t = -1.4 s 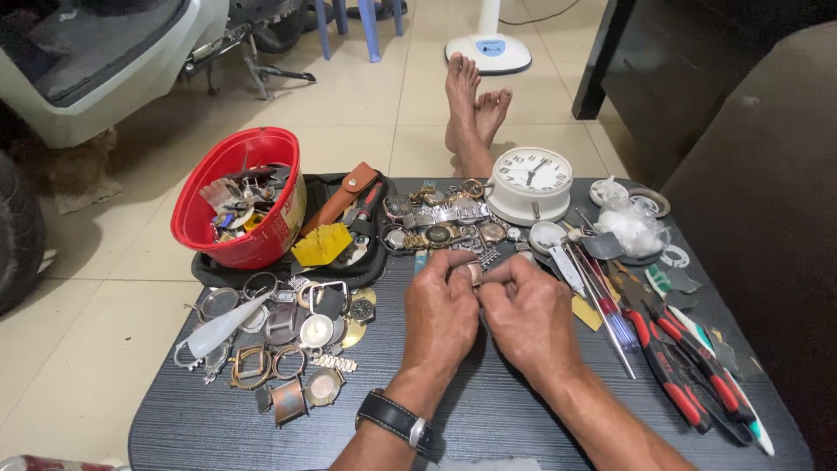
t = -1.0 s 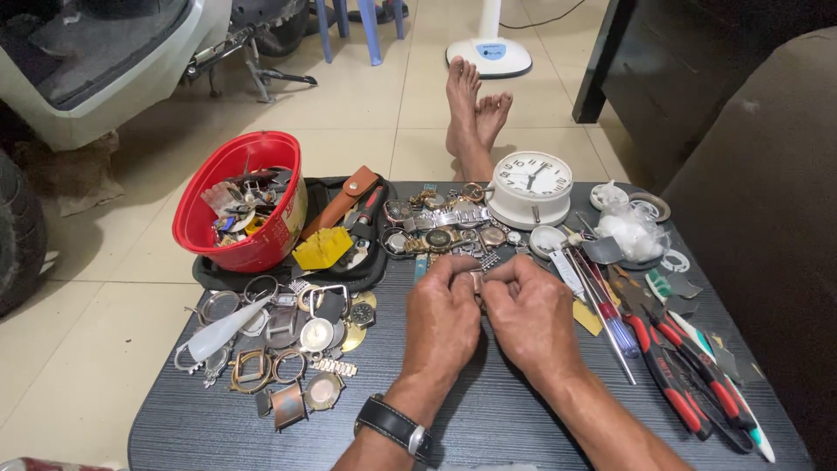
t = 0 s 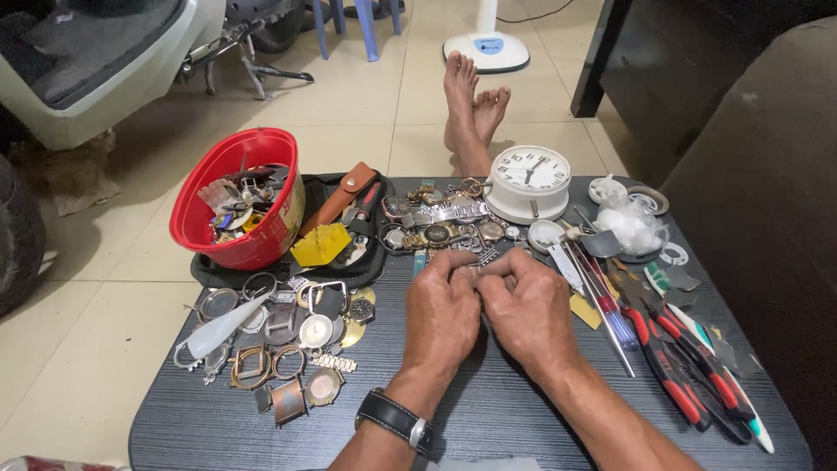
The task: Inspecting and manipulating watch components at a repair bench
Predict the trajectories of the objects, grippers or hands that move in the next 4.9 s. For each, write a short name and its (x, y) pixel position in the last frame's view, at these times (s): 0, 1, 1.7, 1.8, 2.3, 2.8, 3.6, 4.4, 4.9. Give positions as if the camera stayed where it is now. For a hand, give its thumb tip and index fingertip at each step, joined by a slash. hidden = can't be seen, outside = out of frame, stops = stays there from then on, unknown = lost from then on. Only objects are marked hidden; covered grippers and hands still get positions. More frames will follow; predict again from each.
left hand: (462, 276)/(481, 262) (458, 277)/(479, 264) (460, 278)/(480, 267) (456, 275)/(477, 261) (458, 277)/(479, 262) (452, 282)/(476, 257) (459, 278)/(475, 257) (462, 273)/(467, 259) (459, 269)/(458, 255)

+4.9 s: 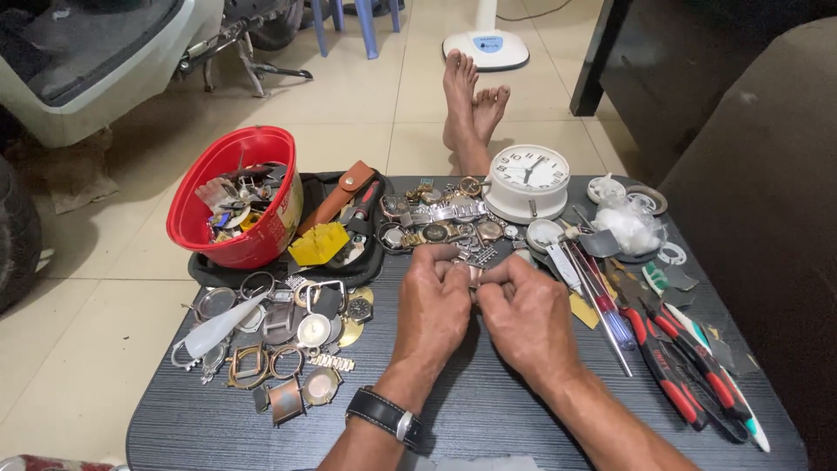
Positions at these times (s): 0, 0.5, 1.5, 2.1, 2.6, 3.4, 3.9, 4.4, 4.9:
left hand: (456, 270)/(455, 256) (463, 271)/(461, 256) (458, 276)/(463, 247) (458, 276)/(451, 250) (462, 278)/(461, 256) (465, 280)/(469, 255) (471, 288)/(480, 255) (469, 289)/(480, 257) (459, 271)/(458, 252)

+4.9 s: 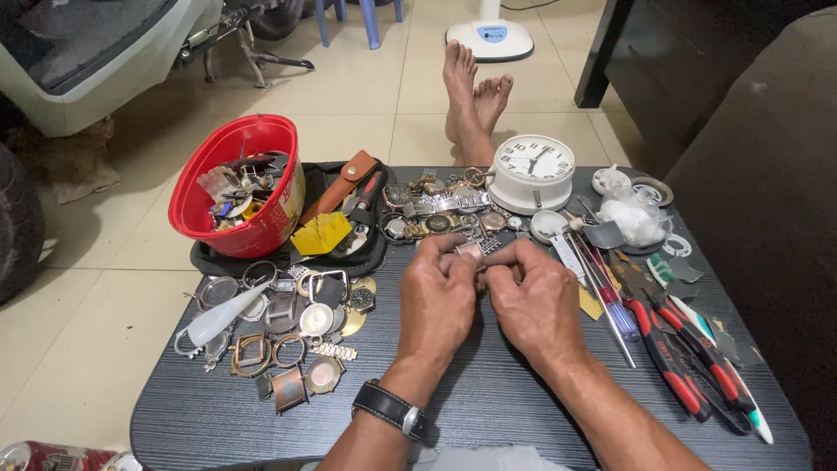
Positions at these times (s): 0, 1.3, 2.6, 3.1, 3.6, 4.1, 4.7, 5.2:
rectangular watch with metal link band: (471, 253) (477, 262) (480, 258) (483, 254) (480, 257) (482, 267) stops
left hand: (464, 260)/(463, 241) (477, 278)/(483, 247) (473, 268)/(475, 241) (477, 266)/(483, 242) (467, 257)/(482, 246) (466, 263)/(484, 254) stops

